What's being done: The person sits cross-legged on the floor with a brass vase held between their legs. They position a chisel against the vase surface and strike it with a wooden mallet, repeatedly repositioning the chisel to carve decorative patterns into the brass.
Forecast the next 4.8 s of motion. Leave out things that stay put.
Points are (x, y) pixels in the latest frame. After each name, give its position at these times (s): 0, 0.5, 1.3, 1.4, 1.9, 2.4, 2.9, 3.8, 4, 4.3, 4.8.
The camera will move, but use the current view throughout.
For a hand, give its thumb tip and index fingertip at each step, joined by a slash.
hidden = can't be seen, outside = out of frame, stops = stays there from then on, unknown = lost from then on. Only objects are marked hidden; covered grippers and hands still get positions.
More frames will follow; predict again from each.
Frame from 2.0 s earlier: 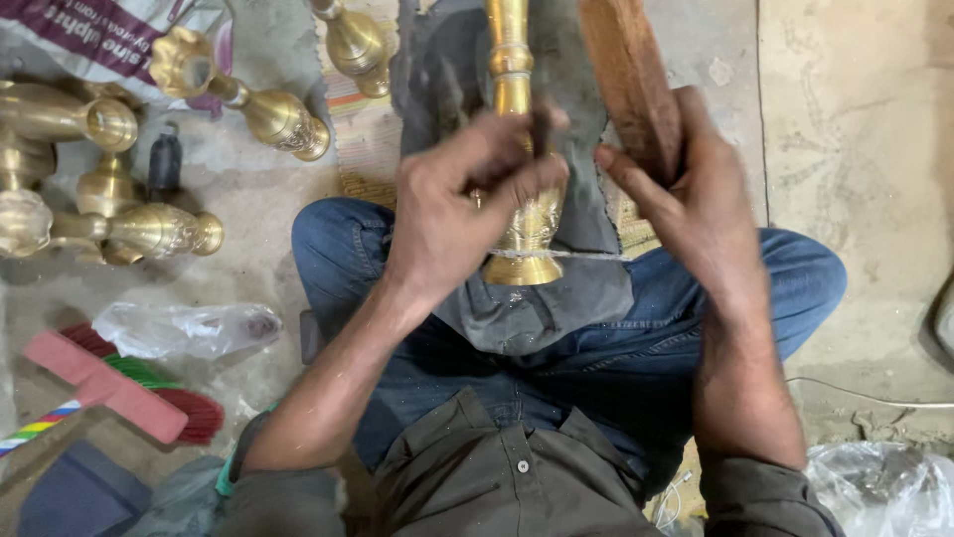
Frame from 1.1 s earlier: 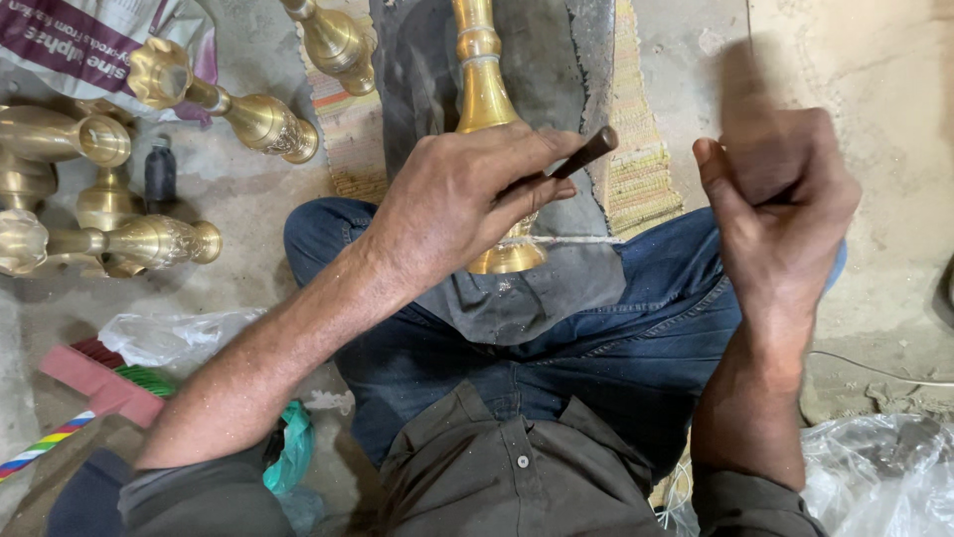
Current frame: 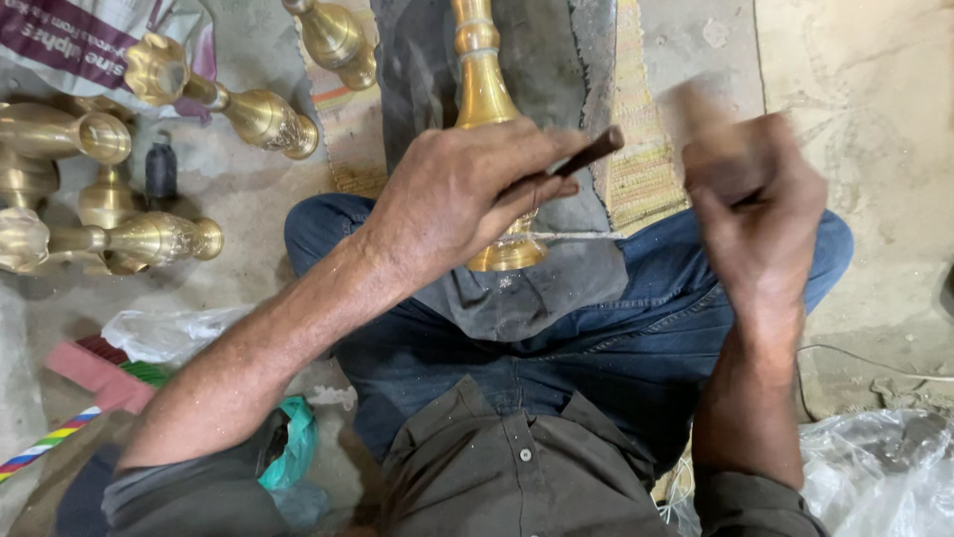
dark metal chisel: (569, 167) (569, 165) (566, 170) (564, 168) (565, 162) (564, 163) (558, 167) (557, 163) (556, 163) (550, 163) (558, 158)
wooden block mallet: (723, 152) (716, 146) (787, 100) (755, 115) (730, 136) (803, 86) (782, 84) (792, 78) (749, 100) (668, 121) (674, 106)
left hand: (564, 198)/(581, 145) (570, 196)/(578, 141) (560, 204)/(570, 151) (562, 200)/(571, 149) (561, 194)/(572, 139) (558, 197)/(569, 141) (560, 198)/(565, 147) (555, 197)/(561, 136) (555, 194)/(563, 142) (553, 198)/(555, 150) (563, 188)/(562, 139)
right hand: (698, 179)/(721, 153) (705, 175)/(728, 149) (699, 139)/(730, 137) (693, 148)/(736, 143) (689, 147)/(716, 146) (704, 134)/(723, 143) (690, 133)/(707, 135) (689, 130)/(724, 126) (688, 127)/(723, 116) (695, 135)/(716, 126) (692, 121)/(725, 113)

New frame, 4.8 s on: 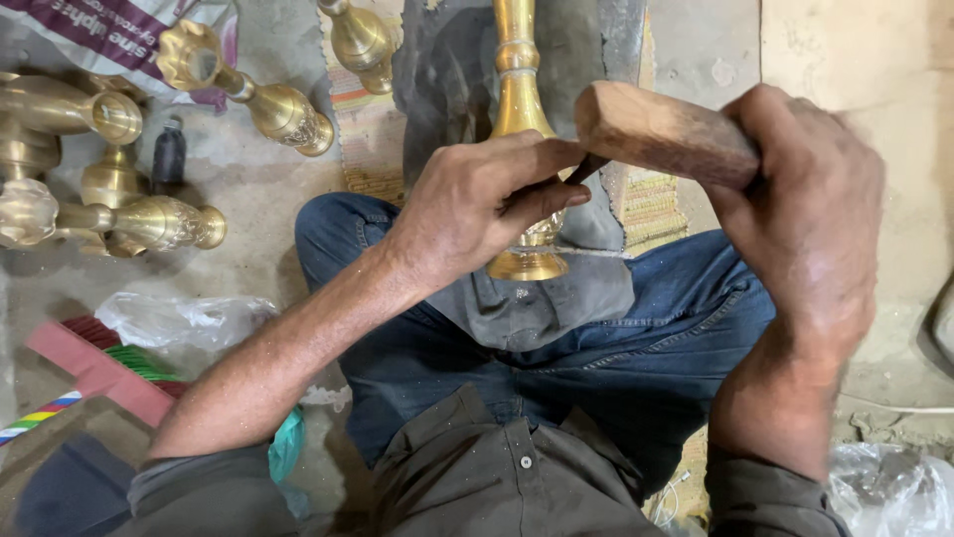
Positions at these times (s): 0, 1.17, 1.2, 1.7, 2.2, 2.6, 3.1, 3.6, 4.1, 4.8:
dark metal chisel: (575, 176) (566, 184) (562, 169) (568, 166) (565, 168) (566, 158) (560, 168) (561, 162) (552, 166) (542, 167)
wooden block mallet: (686, 137) (770, 84) (761, 82) (690, 87) (680, 101) (699, 78) (700, 82) (761, 59) (653, 103) (625, 97)
left hand: (578, 205)/(580, 158) (573, 206)/(583, 157) (574, 197)/(582, 149) (574, 196)/(575, 139) (576, 195)/(573, 146) (575, 189)/(572, 137) (567, 199)/(560, 140) (566, 195)/(562, 138) (563, 191)/(549, 151) (553, 191)/(534, 155)
right hand: (700, 152)/(734, 148) (709, 131)/(761, 133) (711, 126)/(764, 129) (722, 133)/(742, 108) (686, 100)/(730, 99) (722, 122)/(736, 97) (722, 125)/(731, 99) (696, 100)/(754, 95) (708, 115)/(730, 107) (711, 111)/(713, 82)

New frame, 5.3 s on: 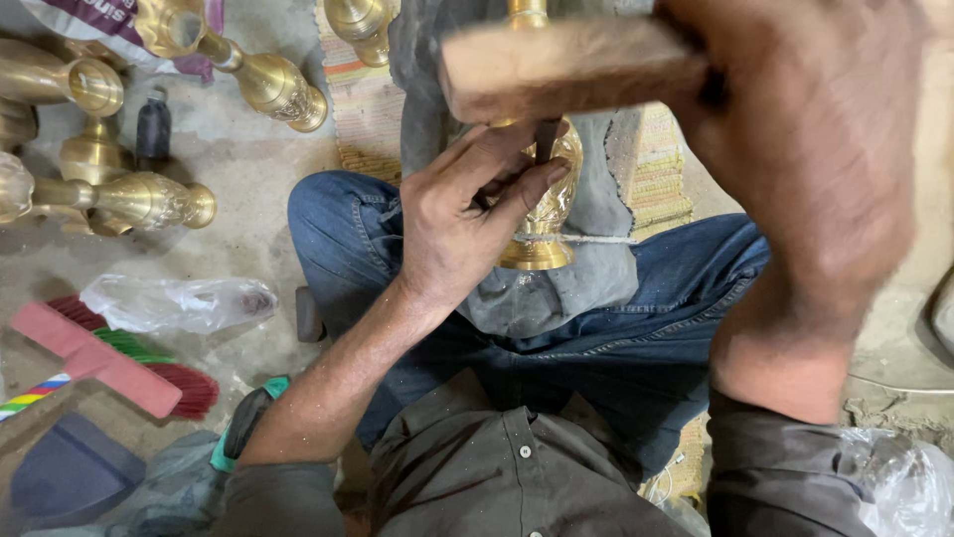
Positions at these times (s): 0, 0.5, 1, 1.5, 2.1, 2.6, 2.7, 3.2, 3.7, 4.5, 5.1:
dark metal chisel: (544, 149) (539, 152) (530, 151) (526, 159) (509, 170) (501, 171) (502, 172) (498, 172) stops
wooden block mallet: (611, 66) (600, 79) (623, 33) (582, 80) (568, 89) (571, 94) (546, 88) (551, 72) (562, 97) (526, 79) (538, 120)
left hand: (560, 172)/(540, 131) (553, 173)/(538, 148) (544, 175)/(529, 132) (543, 180)/(518, 153) (529, 184)/(506, 166) (524, 185)/(498, 180) (526, 188)/(498, 185) (523, 190)/(503, 164) (524, 191)/(497, 171) (518, 194)/(499, 162) (522, 195)/(498, 192)
right hand: (695, 69)/(704, 23) (694, 78)/(700, 34) (690, 78)/(695, 34) (684, 75)/(690, 35) (661, 88)/(666, 48) (672, 110)/(680, 77) (667, 109)/(674, 75) (664, 106)/(674, 74) (649, 101)/(659, 67) (659, 120)/(689, 67) (639, 113)/(638, 53)

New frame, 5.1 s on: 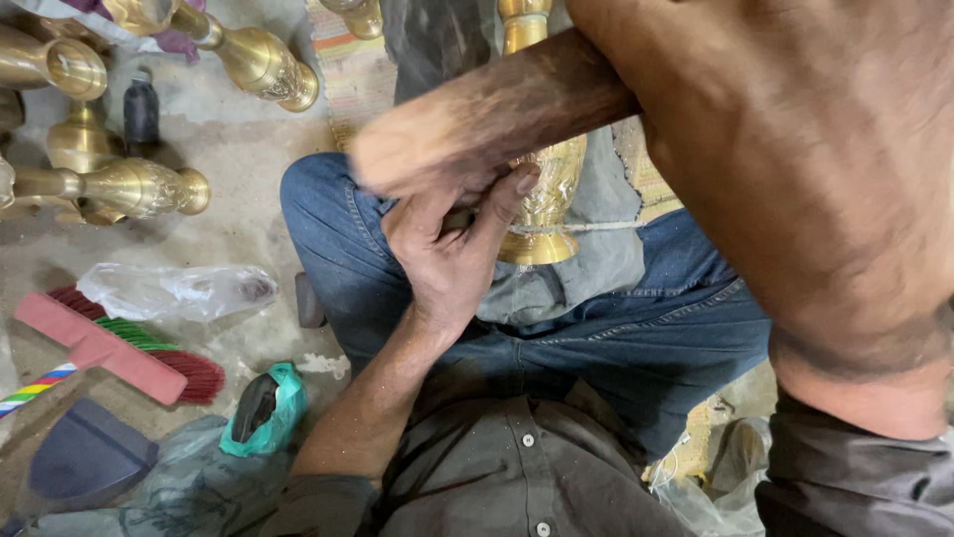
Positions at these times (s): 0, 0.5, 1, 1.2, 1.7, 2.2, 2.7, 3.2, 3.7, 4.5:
dark metal chisel: (493, 159) (493, 161) hidden hidden hidden hidden hidden (549, 188) (505, 183) (438, 175)
wooden block mallet: (537, 98) (519, 72) (544, 95) (527, 95) (549, 92) (509, 100) (544, 105) (735, 118) (648, 125) (586, 87)
engraved brass vase: (552, 158) (552, 158) (552, 158) (552, 158) (552, 158) (552, 158) (552, 158) (552, 158) (552, 158) (521, 101)
left hand: (522, 177)/(497, 174) (521, 175)/(494, 178) (520, 178)/(496, 159) (518, 179)/(493, 175) (519, 182)/(494, 166) (514, 181)/(494, 180) (523, 191)/(510, 171) (541, 212)/(538, 171) (555, 203)/(546, 165) (452, 178)/(448, 158)
right hand: (645, 88)/(646, 21) (656, 94)/(656, 21) (637, 87)/(647, 0) (636, 88)/(642, 8) (640, 99)/(642, 19) (645, 99)/(636, 28) (662, 90)/(662, 35) (723, 125)/(746, 90) (712, 99)/(742, 53) (545, 199)/(582, 77)

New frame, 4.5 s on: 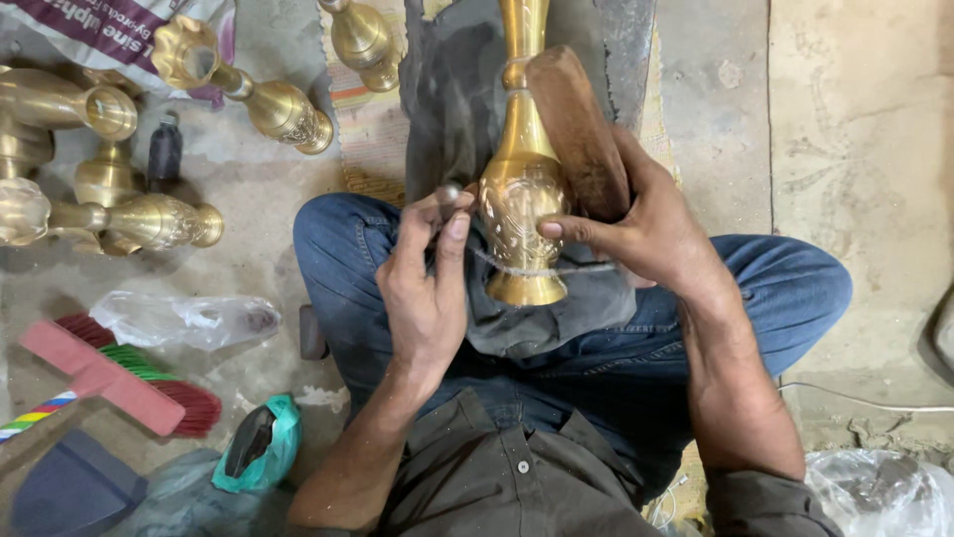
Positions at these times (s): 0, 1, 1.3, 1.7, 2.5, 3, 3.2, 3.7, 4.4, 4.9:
dark metal chisel: (444, 213) (535, 130) (540, 131) (541, 132) (547, 138) (548, 145) (549, 144) (550, 143) (549, 144) (531, 138)
wooden block mallet: (581, 137) (600, 10) (621, 12) (620, 49) (678, 39) (631, 75) (632, 71) (691, 56) (629, 69) (627, 61)
engraved brass vase: (523, 149) (545, 142) stops
left hand: (457, 217)/(454, 198) (554, 162)/(542, 110) (552, 163)/(535, 109) (551, 163)/(530, 115) (555, 173)/(541, 115) (560, 180)/(548, 119) (558, 180)/(546, 120) (558, 180)/(547, 122) (555, 179)/(543, 125) (541, 170)/(529, 115)
right hand: (544, 237)/(577, 128) (640, 47)/outside (665, 53)/(689, 15) (672, 62)/(695, 35) (643, 76)/(670, 40) (668, 85)/(690, 66) (673, 91)/(700, 59) (656, 89)/(689, 61) (662, 94)/(695, 72) (661, 89)/(695, 70)

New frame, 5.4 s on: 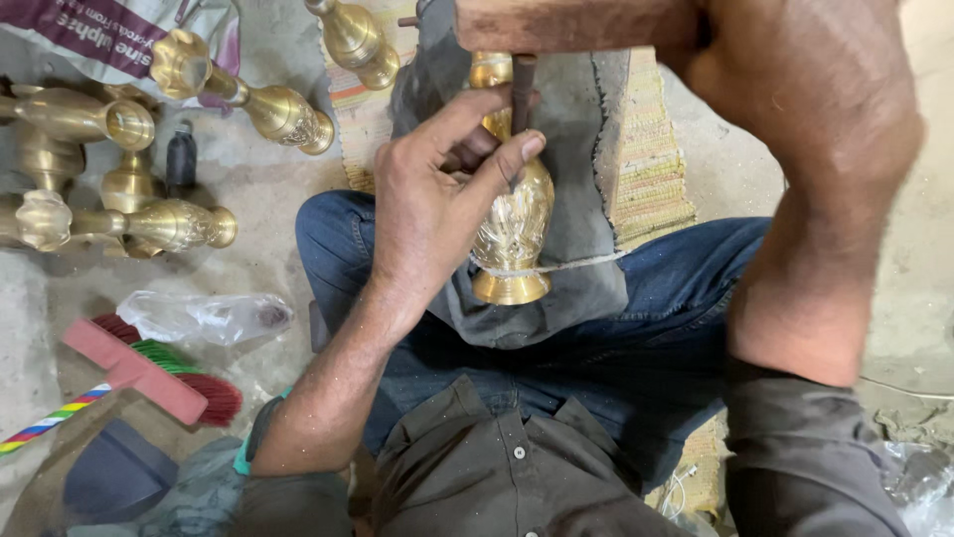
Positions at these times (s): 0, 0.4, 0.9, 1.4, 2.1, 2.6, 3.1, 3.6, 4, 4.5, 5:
dark metal chisel: (520, 116) (526, 137) (531, 151) (513, 148) (522, 169) (524, 174) (490, 172) (499, 185) (518, 119) (522, 117) (526, 118)
wooden block mallet: (604, 21) (648, 19) (594, 71) (594, 63) (605, 57) (574, 97) (651, 53) (571, 106) (614, 22) (659, 19) (595, 35)
left hand: (534, 146)/(516, 94) (537, 173)/(525, 112) (539, 181)/(527, 133) (526, 178)/(507, 127) (529, 204)/(514, 163) (528, 200)/(516, 160) (511, 199)/(492, 152) (515, 203)/(494, 168) (526, 144)/(515, 94) (536, 146)/(526, 93) (535, 150)/(526, 99)
right hand: (674, 40)/(708, 22) (680, 40)/(718, 27) (651, 67)/(680, 39) (670, 65)/(684, 36) (640, 81)/(645, 34) (667, 87)/(659, 50) (651, 91)/(661, 30) (659, 88)/(667, 62) (613, 55)/(648, 15) (610, 57)/(629, 55) (623, 39)/(661, 60)

